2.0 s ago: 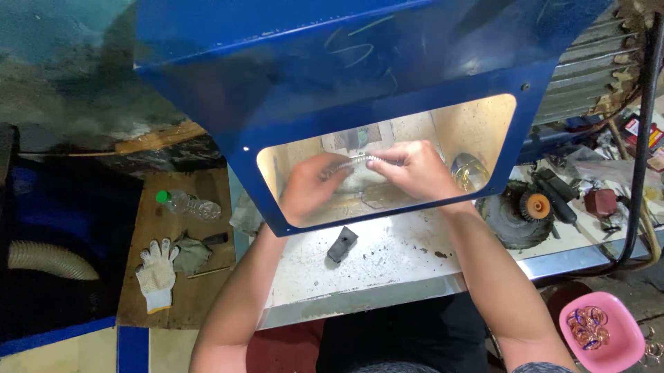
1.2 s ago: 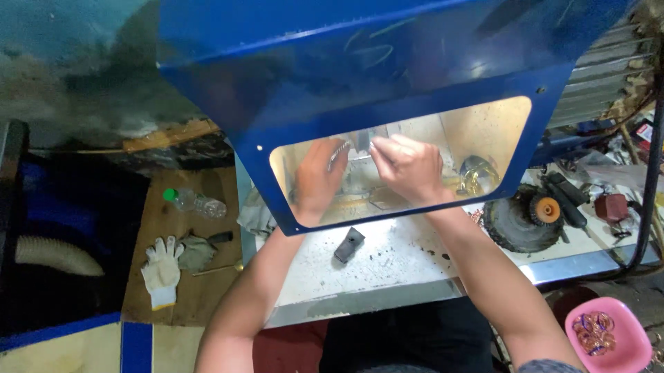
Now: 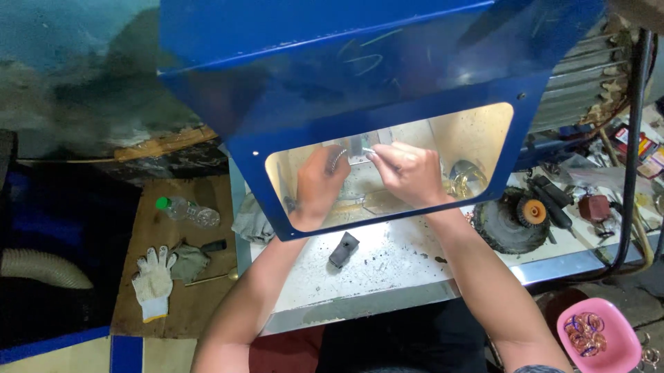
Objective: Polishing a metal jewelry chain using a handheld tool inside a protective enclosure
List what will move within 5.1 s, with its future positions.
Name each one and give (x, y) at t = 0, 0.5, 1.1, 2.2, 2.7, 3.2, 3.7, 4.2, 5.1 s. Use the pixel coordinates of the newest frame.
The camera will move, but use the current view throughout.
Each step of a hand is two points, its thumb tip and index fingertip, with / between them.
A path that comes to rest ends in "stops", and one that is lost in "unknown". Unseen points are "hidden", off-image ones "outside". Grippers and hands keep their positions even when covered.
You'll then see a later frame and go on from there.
silver link bracelet chain: (345, 151) (340, 149) (330, 159) (354, 196) (357, 178) (364, 161) (343, 151) (339, 149) (358, 156)
green polishing compound block: hidden hidden hidden (364, 160) (387, 150) (386, 140) stops
left hand: (344, 157)/(343, 150) (339, 157)/(340, 148) (331, 165)/(329, 157) (358, 206)/(353, 191) (354, 183)/(353, 172) (349, 166)/(352, 158) (340, 155)/(341, 147) (338, 154)/(337, 145) (347, 165)/(346, 155)
right hand: (372, 152)/(369, 153) (367, 153)/(366, 154) (355, 158)/(361, 167) (357, 172)/(386, 119) (375, 157)/(381, 139) (375, 167)/(370, 161) (365, 157)/(361, 156) (364, 155)/(363, 154) (377, 156)/(376, 156)

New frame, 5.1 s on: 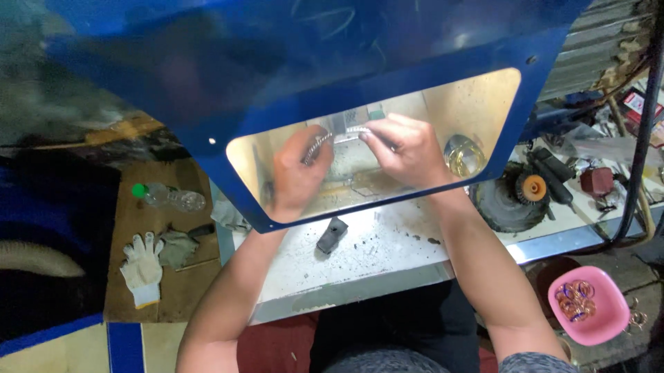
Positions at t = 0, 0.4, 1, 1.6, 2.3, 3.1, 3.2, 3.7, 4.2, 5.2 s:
silver link bracelet chain: (340, 133) (327, 129) (322, 127) (320, 126) (339, 136) (323, 127) (324, 129) (326, 128) (324, 125) (340, 147)
left hand: (329, 144)/(327, 132) (326, 135)/(323, 123) (322, 132)/(320, 121) (313, 139)/(311, 131) (329, 141)/(331, 134) (322, 133)/(324, 123) (322, 139)/(323, 129) (327, 138)/(327, 130) (323, 134)/(326, 127) (332, 164)/(329, 148)
right hand: (362, 133)/(360, 133) (358, 129)/(354, 130) (356, 128)/(347, 130) (348, 129)/(344, 133) (361, 136)/(360, 139) (353, 132)/(349, 135) (352, 135)/(348, 135) (350, 135)/(346, 138) (348, 132)/(347, 136) (355, 149)/(350, 145)

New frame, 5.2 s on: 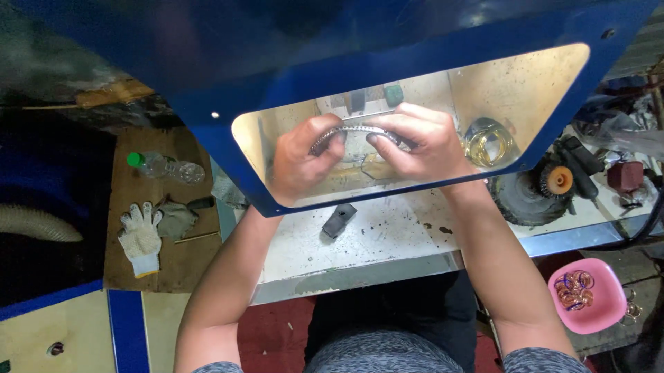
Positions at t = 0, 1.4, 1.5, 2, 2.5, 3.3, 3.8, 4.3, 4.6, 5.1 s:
silver link bracelet chain: (355, 128) (346, 119) (348, 119) (340, 109) (337, 108) (331, 104) (332, 105) (345, 123) (355, 141) (356, 140)
left hand: (345, 146)/(342, 128) (337, 129)/(338, 115) (343, 130)/(342, 120) (336, 116)/(337, 106) (336, 117)/(336, 108) (319, 117)/(318, 107) (323, 118)/(322, 110) (342, 136)/(333, 117) (351, 154)/(349, 139) (353, 149)/(353, 137)
right hand: (372, 131)/(366, 126) (365, 121)/(367, 117) (371, 118)/(374, 119) (366, 119)/(366, 123) (366, 118)/(365, 118) (358, 115)/(356, 119) (360, 111)/(354, 112) (367, 129)/(356, 126) (369, 142)/(365, 133) (372, 138)/(361, 132)

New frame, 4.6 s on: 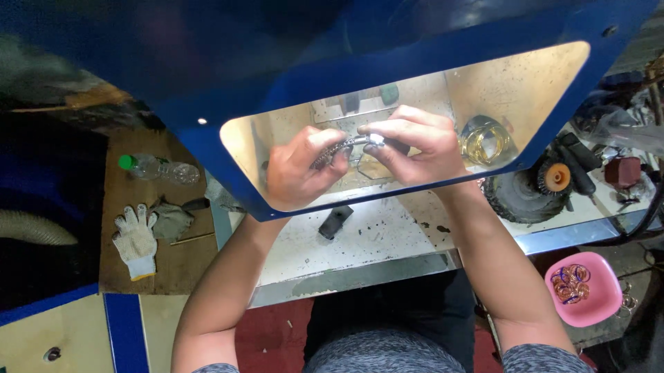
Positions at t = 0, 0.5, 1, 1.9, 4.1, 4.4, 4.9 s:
silver link bracelet chain: (351, 142) (352, 141) (332, 113) (389, 219) (358, 205) (354, 200) (327, 162)
left hand: (347, 155)/(345, 140) (349, 150)/(349, 137) (338, 116)/(338, 107) (394, 225)/(401, 217) (104, 292)/(111, 282) (310, 262)/(322, 248) (348, 125)/(342, 107)
right hand: (366, 142)/(361, 133) (368, 138)/(357, 133) (360, 107)/(348, 108) (407, 226)/(404, 214) (418, 197)/(416, 194) (414, 199)/(410, 194) (355, 120)/(352, 114)

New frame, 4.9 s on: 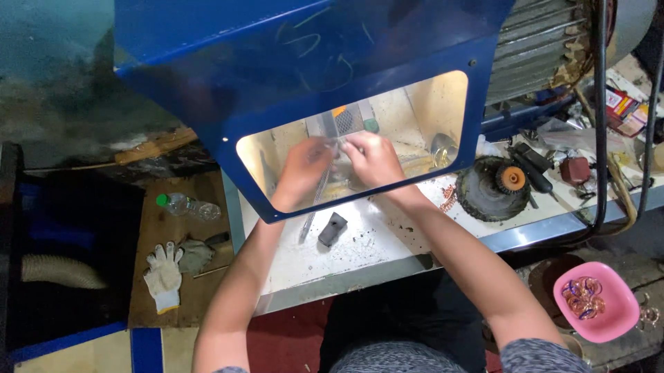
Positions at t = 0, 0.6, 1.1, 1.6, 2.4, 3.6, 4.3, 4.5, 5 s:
silver link bracelet chain: (324, 181) (318, 151) (316, 147) (315, 141) (318, 152) (321, 155) (343, 207) (340, 213) (312, 198)
green polishing compound block: (371, 125) (371, 125) (371, 125) (371, 125) (371, 125) (362, 130) (336, 133) (322, 138) (322, 125)
left hand: (337, 150)/(333, 137) (322, 152)/(323, 145) (323, 147)/(322, 139) (321, 137)/(322, 129) (324, 152)/(322, 142) (330, 155)/(328, 143) (361, 206)/(365, 198) (362, 205)/(365, 197) (330, 158)/(331, 150)
right hand: (344, 147)/(342, 143) (334, 146)/(332, 145) (336, 142)/(333, 139) (334, 137)/(329, 128) (335, 146)/(330, 143) (352, 138)/(354, 131) (342, 152)/(359, 116) (338, 155)/(358, 111) (343, 157)/(344, 141)

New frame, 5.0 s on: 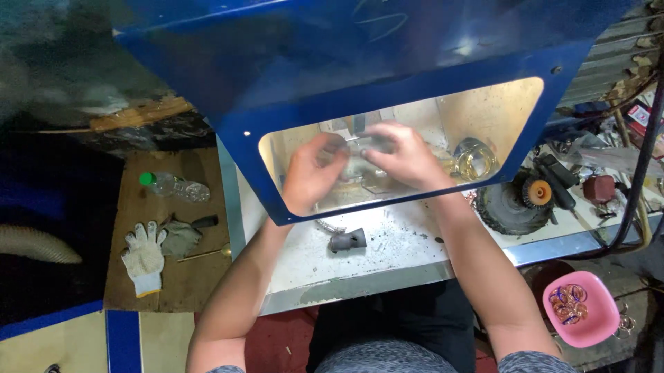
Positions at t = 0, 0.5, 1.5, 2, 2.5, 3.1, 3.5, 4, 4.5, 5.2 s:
silver link bracelet chain: (325, 197) (324, 186) (335, 182) (335, 181) (336, 181) (358, 180) (365, 148) (402, 147) (399, 139) (399, 140)
left hand: (350, 154)/(350, 144) (349, 148)/(349, 134) (344, 133)/(349, 127) (349, 132)/(353, 127) (345, 139)/(349, 132) (353, 164)/(353, 146) (348, 148)/(348, 137) (351, 135)/(356, 130) stops
right hand: (361, 153)/(362, 135) (357, 153)/(355, 141) (354, 142)/(355, 138) (355, 140)/(354, 139) (351, 146)/(353, 144) (356, 164)/(355, 156) (356, 148)/(353, 141) (363, 136)/(362, 139) (358, 132)/(369, 142) (359, 135)/(368, 143)

